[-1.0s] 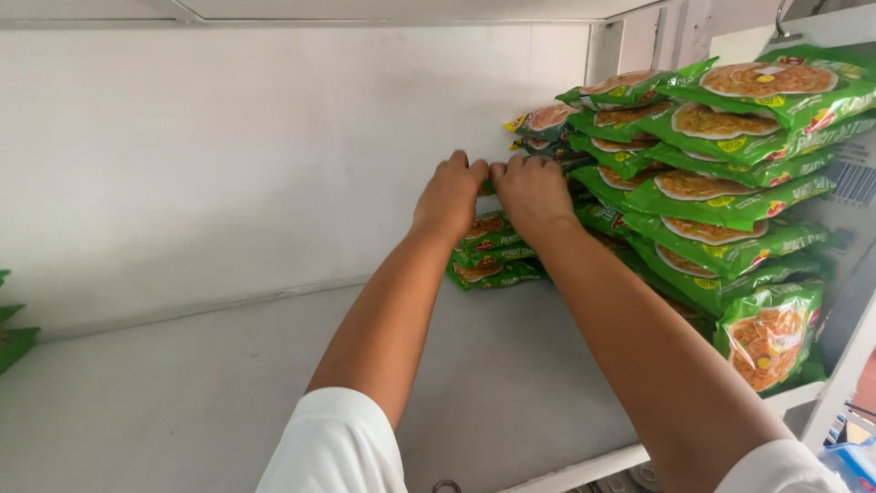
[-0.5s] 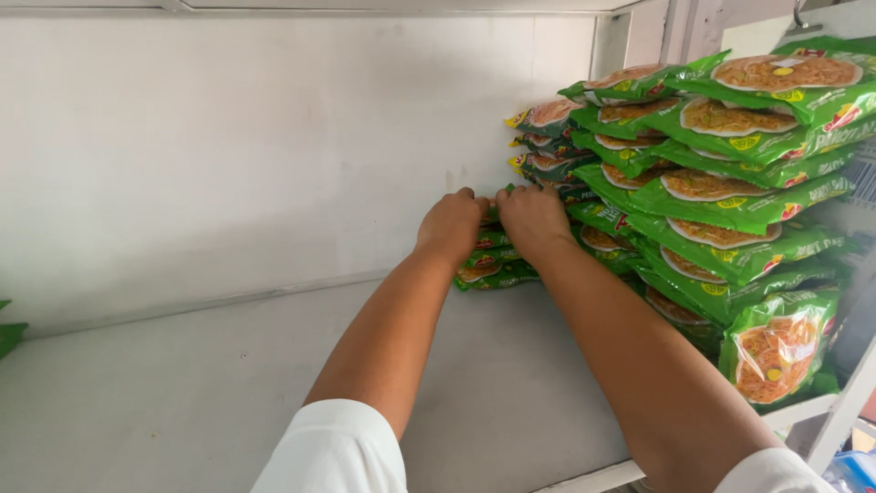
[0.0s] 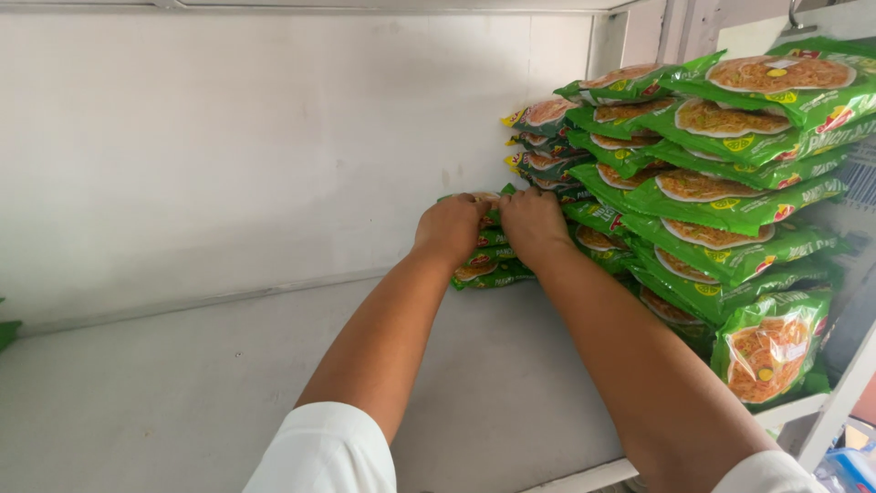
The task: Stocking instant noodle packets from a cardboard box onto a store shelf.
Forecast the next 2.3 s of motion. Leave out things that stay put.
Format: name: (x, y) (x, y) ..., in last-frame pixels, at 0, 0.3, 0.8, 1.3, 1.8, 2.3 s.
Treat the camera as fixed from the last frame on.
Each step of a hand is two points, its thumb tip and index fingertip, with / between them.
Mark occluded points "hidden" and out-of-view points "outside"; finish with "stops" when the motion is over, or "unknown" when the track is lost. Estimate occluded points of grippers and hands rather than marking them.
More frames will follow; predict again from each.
left hand: (472, 216)/(488, 203) (481, 245)/(503, 192) (495, 263)/(518, 209) outside outside outside
right hand: (515, 213)/(516, 206) (521, 213)/(521, 203) (542, 240)/(539, 213) outside/(679, 482) outside outside

